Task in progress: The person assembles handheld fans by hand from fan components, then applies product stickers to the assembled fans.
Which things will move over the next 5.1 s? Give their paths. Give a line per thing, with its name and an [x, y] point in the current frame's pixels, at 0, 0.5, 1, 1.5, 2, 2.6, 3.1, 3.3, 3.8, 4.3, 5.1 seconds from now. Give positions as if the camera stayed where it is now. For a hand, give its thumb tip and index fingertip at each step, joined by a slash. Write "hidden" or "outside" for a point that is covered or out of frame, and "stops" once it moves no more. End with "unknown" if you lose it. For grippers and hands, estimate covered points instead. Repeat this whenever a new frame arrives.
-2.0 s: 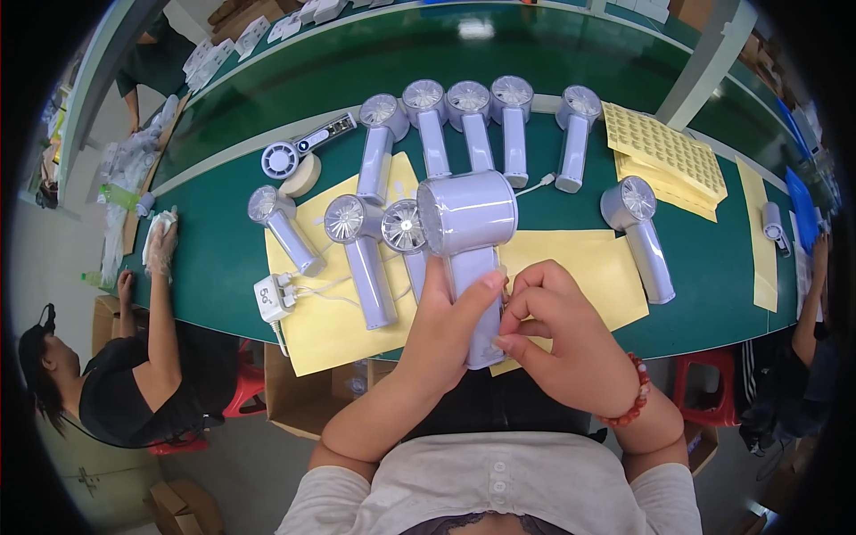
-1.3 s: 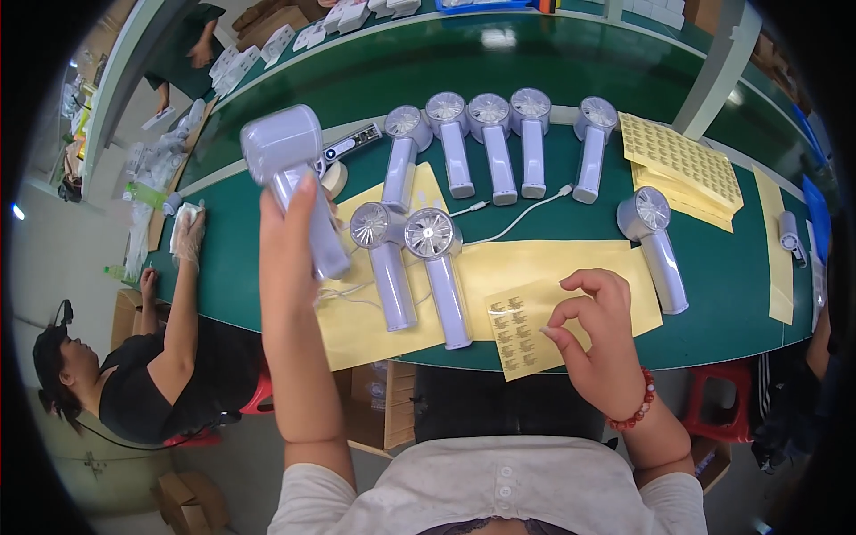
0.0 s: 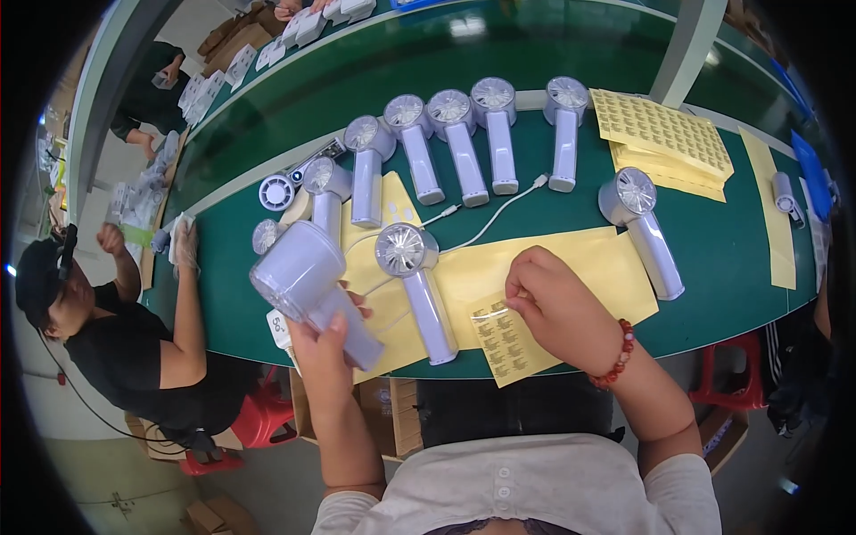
lavender handheld fan: [316, 292] [382, 290] [399, 269] [411, 265] [414, 268] [411, 271] [397, 271] [316, 265] [349, 283] [346, 290] [346, 290]
lavender handheld fan: [417, 284] [417, 284] [417, 284] [417, 284] [417, 284] [417, 284] [417, 284] [417, 284] [417, 284] [410, 282] [447, 298]
small yellow sticker sheet: [512, 341] [503, 339] [505, 358] stops
left hand: [342, 309]/[323, 278] [373, 311]/[412, 282] [394, 279]/[421, 262] [410, 271]/[420, 249] [409, 274]/[426, 251] [401, 275]/[428, 259] [379, 277]/[417, 263] [317, 267]/[336, 250] [366, 299]/[329, 283] [438, 298]/[409, 294] [465, 312]/[469, 289]
right hand: [519, 302]/[523, 299] [513, 299]/[511, 296] [513, 342]/[515, 332] [474, 363]/[475, 351] [472, 357]/[473, 344] [469, 354]/[470, 343] [487, 361]/[476, 351] [532, 323]/[536, 313] [547, 318]/[553, 311] [537, 332]/[541, 327] [514, 326]/[512, 323]

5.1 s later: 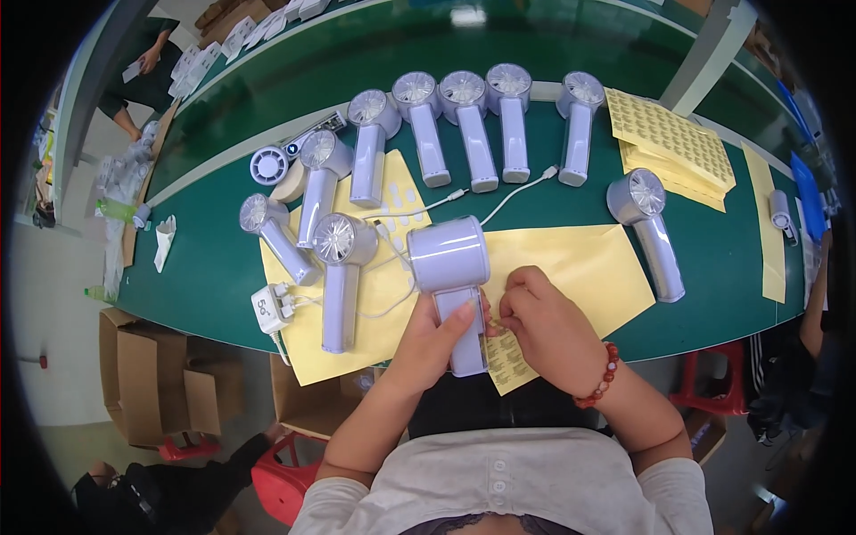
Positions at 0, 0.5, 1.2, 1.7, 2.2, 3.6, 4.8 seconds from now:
lavender handheld fan: [455, 288] [455, 279] [452, 278] [449, 278] [450, 278] [445, 280] [423, 281]
small yellow sticker sheet: [511, 354] [511, 354] [511, 354] [515, 359] [522, 318] stops
left hand: [469, 302]/[471, 279] [435, 277]/[464, 266] [434, 277]/[461, 266] [431, 278]/[457, 264] [436, 283]/[456, 266] [414, 279]/[465, 278] [401, 282]/[450, 275]
right hand: [515, 319]/[514, 316] [518, 334]/[523, 330] [525, 343]/[526, 335] [513, 318]/[515, 313] [518, 336]/[518, 327] [488, 355]/[491, 344] [527, 338]/[535, 327]

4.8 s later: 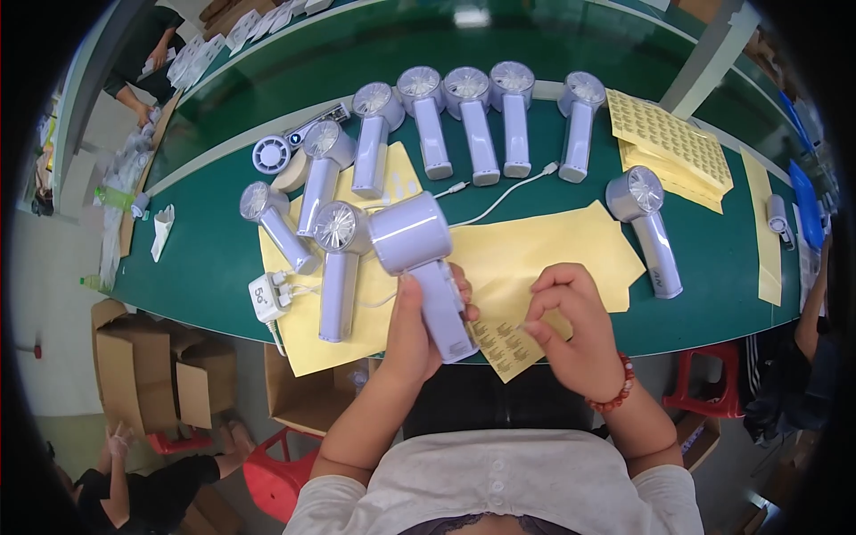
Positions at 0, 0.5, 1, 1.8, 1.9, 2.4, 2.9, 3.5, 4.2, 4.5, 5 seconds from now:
lavender handheld fan: [424, 270] [378, 254] [397, 243] [397, 250] stops
lavender handheld fan: [427, 115] [427, 115] [427, 115] [427, 115] [427, 115] [396, 98] [466, 240] [478, 256] [472, 248] stops
small yellow sticker sheet: [510, 341] [510, 341] [510, 341] [510, 341] [510, 341] [510, 341] [510, 341] [510, 341] [510, 341] [518, 319] [520, 319]
left hand: [401, 270]/[450, 266] [397, 263]/[371, 237] [400, 252]/[367, 218] [392, 143]/[353, 135] [412, 119]/[368, 124] [399, 102]/[380, 121] [471, 269]/[476, 241] [493, 282]/[490, 254] [488, 270]/[484, 249] [488, 271]/[484, 247] [485, 265]/[478, 239]
right hand: [527, 330]/[534, 318] [537, 310]/[547, 303] [535, 314]/[544, 305] unknown

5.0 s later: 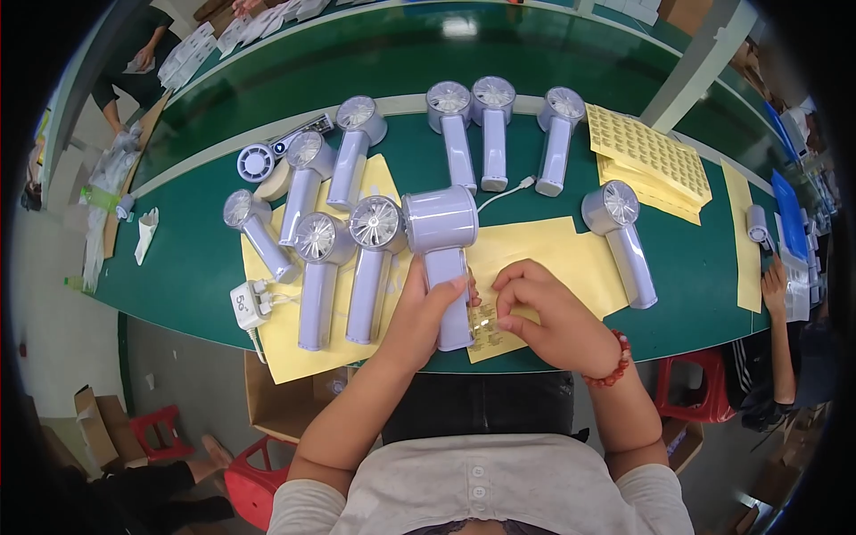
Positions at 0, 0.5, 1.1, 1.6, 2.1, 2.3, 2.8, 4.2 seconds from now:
lavender handheld fan: [444, 257] [445, 258] [447, 252] [422, 254] [423, 247] [418, 248] [401, 258] [439, 260]
left hand: [460, 277]/[455, 252] [461, 277]/[456, 251] [462, 274]/[457, 248] [424, 270]/[428, 255] [420, 261]/[425, 251] [416, 263]/[421, 252] [403, 272]/[415, 265] [455, 284]/[451, 258]
right hand: [504, 322]/[508, 315] [494, 300]/[500, 293] [505, 313]/[509, 305] [484, 291]/[487, 284] [486, 282]/[491, 280] [482, 283]/[488, 283] [465, 304]/[476, 300] [505, 324]/[504, 319]

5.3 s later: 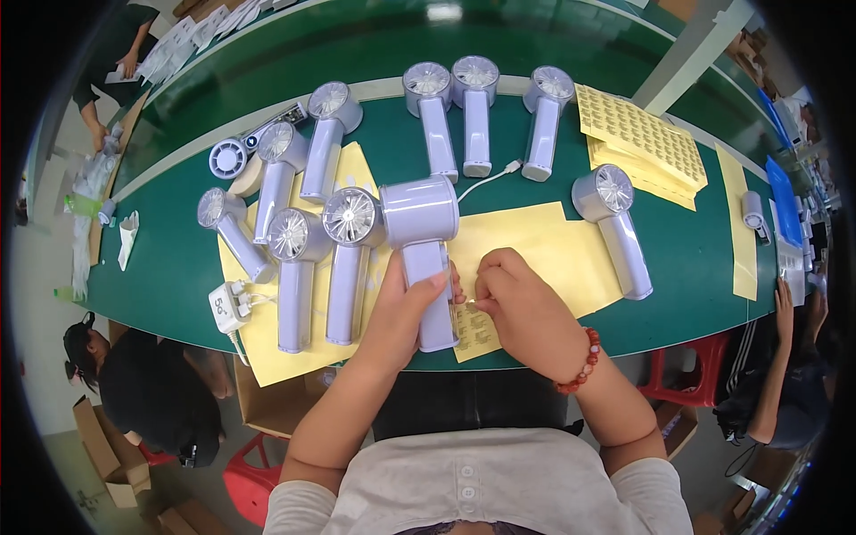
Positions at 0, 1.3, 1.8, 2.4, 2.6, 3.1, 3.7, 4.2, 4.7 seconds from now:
lavender handheld fan: [424, 250] [424, 250] [423, 247] [417, 263] [454, 279] [493, 285] [507, 302] [512, 306] [501, 305]
left hand: [439, 272]/[437, 249] [443, 270]/[438, 246] [441, 268]/[437, 243] [440, 286]/[431, 255] [466, 306]/[451, 260] [497, 323]/[481, 289] [503, 333]/[488, 305] stops
right hand: [488, 303]/[489, 295] [489, 291]/[494, 284] [495, 281]/[489, 272] [534, 244]/[538, 235] [543, 229]/[548, 220] [387, 174]/[391, 156] [384, 194]/[385, 178] [384, 169]/[385, 161] [378, 193]/[367, 188]

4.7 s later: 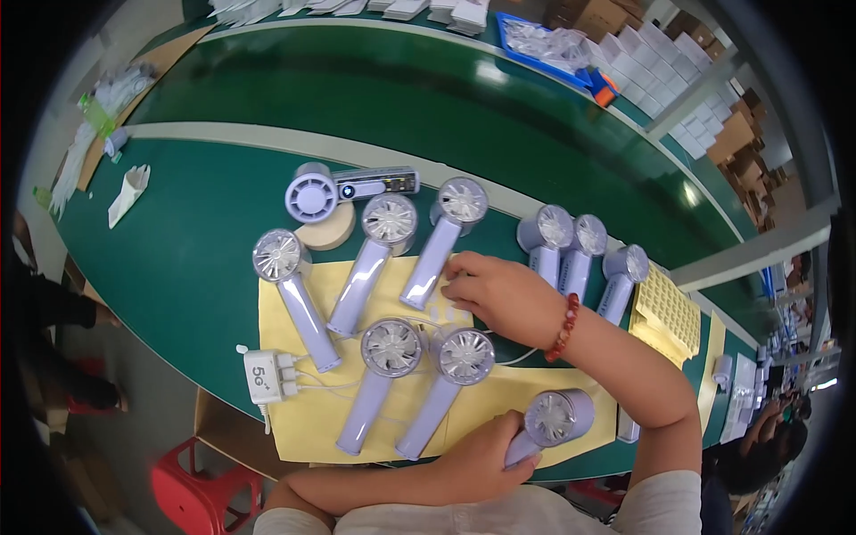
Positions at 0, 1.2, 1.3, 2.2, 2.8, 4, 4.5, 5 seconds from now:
lavender handheld fan: [542, 433] [489, 393] [485, 391] [495, 391] [491, 383] [492, 388] [484, 390] [509, 228]
small yellow sticker sheet: [536, 457] [536, 457] [536, 457] [528, 461] [547, 476] stops
left hand: [536, 458]/[524, 431] [498, 420]/[492, 385] [495, 418]/[490, 383] [505, 414]/[498, 381] [507, 408]/[494, 368] [505, 413]/[492, 367] [495, 418]/[486, 380] [530, 248]/[487, 220]
right hand: [463, 304]/[454, 294] [547, 302]/[556, 291] [602, 352]/[611, 345] [518, 424]/[525, 423] [523, 456]/[530, 450] [500, 455]/[508, 450] [538, 431]/[546, 428] [536, 428]/[539, 427]

